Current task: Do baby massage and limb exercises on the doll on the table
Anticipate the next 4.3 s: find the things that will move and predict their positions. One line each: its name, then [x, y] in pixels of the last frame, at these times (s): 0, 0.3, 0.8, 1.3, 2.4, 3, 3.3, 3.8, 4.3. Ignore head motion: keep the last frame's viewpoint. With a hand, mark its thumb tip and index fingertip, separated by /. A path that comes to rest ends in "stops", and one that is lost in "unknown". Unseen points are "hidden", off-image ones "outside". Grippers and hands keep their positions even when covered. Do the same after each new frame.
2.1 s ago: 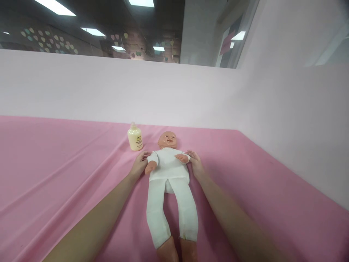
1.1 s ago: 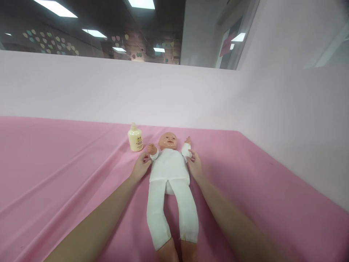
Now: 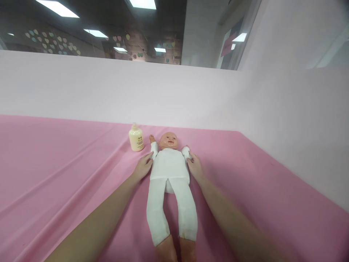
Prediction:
left hand: [152, 159]/[154, 151] [152, 158]/[153, 152] [153, 159]/[152, 153] [154, 159]/[148, 148] unknown

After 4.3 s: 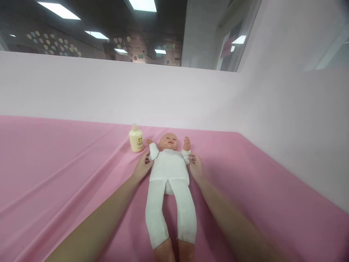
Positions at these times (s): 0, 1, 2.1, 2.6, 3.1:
left hand: [156, 159]/[153, 150] [155, 160]/[155, 152] [153, 161]/[153, 157] [153, 159]/[153, 158] [154, 160]/[157, 156]

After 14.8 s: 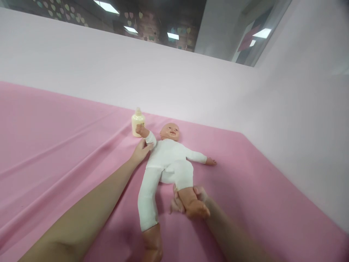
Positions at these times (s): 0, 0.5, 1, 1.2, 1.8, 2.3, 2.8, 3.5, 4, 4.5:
left hand: [153, 143]/[152, 139] [146, 138]/[145, 133] [156, 145]/[157, 137] [156, 149]/[164, 142] [157, 148]/[162, 140] [148, 139]/[140, 133] [149, 141]/[145, 136] [154, 144]/[156, 139] [156, 149]/[162, 142] [152, 143]/[148, 136]

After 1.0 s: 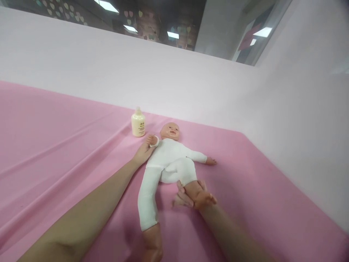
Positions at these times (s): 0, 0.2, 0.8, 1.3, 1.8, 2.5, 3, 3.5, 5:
left hand: [156, 145]/[156, 136] [156, 149]/[164, 142] [157, 148]/[162, 139] [148, 139]/[140, 132] [149, 141]/[145, 135] [153, 144]/[156, 138] [155, 149]/[162, 142] [152, 142]/[148, 135] [154, 149]/[165, 144]
right hand: [197, 181]/[183, 194] [192, 166]/[181, 177] [188, 167]/[176, 177] [183, 203]/[169, 206] [188, 195]/[173, 212] [190, 184]/[175, 188] [185, 174]/[177, 178] [186, 223]/[164, 218] [187, 168]/[188, 178]

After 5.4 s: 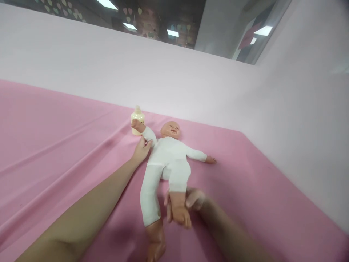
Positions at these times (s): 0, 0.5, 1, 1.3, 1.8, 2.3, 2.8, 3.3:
left hand: [152, 140]/[151, 137] [153, 142]/[150, 137] [156, 149]/[166, 143] [156, 149]/[167, 144] [156, 149]/[167, 143] stops
right hand: [188, 207]/[166, 205] [192, 215]/[171, 217] [192, 167]/[179, 169] [189, 165]/[177, 168] [190, 168]/[189, 179] [189, 167]/[190, 179] [188, 165]/[188, 177] [188, 165]/[188, 176]

